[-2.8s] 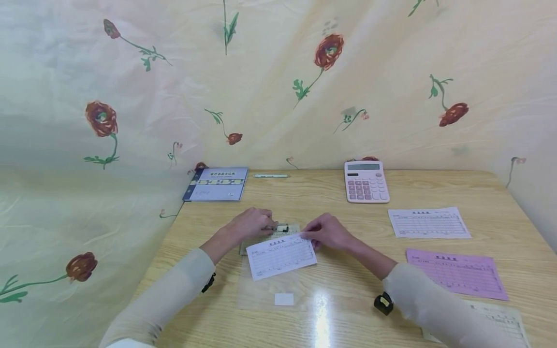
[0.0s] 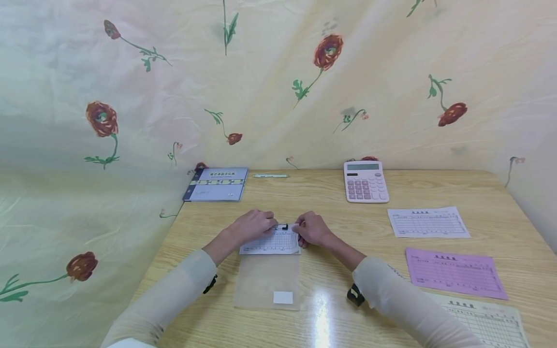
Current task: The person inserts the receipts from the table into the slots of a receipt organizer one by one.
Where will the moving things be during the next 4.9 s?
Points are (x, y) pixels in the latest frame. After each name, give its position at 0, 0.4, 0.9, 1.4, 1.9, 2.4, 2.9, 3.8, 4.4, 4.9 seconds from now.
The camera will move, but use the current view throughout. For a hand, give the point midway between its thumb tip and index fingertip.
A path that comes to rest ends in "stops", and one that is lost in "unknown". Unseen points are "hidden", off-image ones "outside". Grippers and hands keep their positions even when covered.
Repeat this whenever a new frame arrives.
right hand: (302, 228) (303, 228) (304, 228) (316, 224) (335, 209) (369, 203) (425, 198) (463, 208) (466, 209) (465, 201)

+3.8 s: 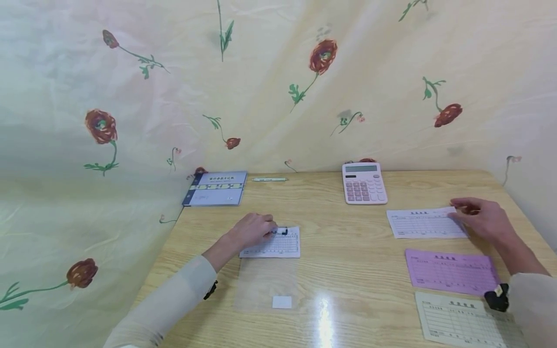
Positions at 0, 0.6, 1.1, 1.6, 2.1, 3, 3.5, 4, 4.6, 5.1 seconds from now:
white paper receipt: (426, 223) (433, 225) (431, 223) (411, 218) (374, 230) (306, 254) (284, 259) (275, 259) (271, 254) (270, 254)
right hand: (461, 208) (465, 209) (463, 201) (442, 194) (403, 203) (337, 232) (314, 236) (304, 234) stops

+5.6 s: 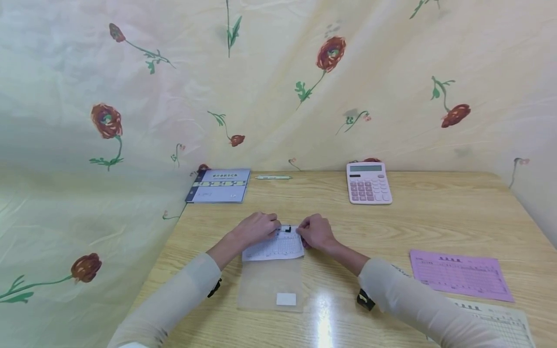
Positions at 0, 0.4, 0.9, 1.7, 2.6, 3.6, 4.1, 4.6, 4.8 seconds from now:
right hand: (306, 231) (307, 230) (307, 229) (308, 228) (315, 224) (397, 217) (480, 242) (496, 260) (499, 261)

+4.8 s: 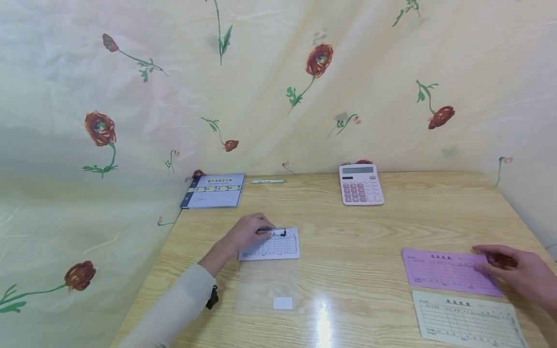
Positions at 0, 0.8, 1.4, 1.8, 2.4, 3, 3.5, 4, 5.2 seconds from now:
pink paper receipt: (450, 272) (453, 272) (445, 261) (426, 239) (361, 226) (306, 247) (283, 256) (278, 255) (273, 254)
right hand: (487, 257) (491, 256) (490, 245) (469, 224) (395, 207) (335, 224) (311, 235) (303, 231) (299, 234)

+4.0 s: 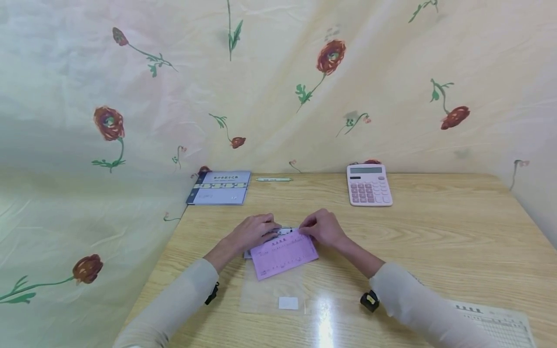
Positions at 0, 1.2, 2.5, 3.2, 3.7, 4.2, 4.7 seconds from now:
right hand: (310, 230) (305, 234) (306, 232) (306, 232) (318, 229) (355, 218) (426, 242)

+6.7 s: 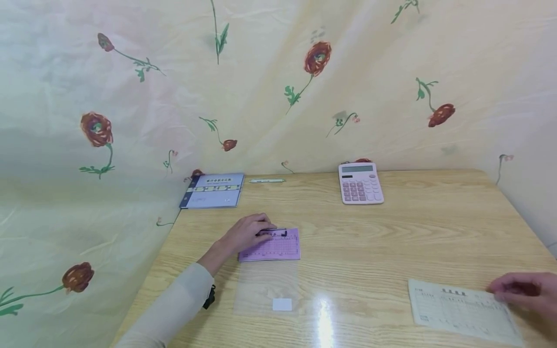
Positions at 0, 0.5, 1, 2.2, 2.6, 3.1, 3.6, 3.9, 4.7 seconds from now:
pale yellow paper receipt: (462, 311) (448, 286) (444, 281) (359, 258) (320, 254) (292, 263) (279, 261) (275, 259) (273, 258)
right hand: (503, 293) (487, 268) (480, 271) (389, 234) (349, 230) (318, 237) (304, 236) (301, 236) (298, 236)

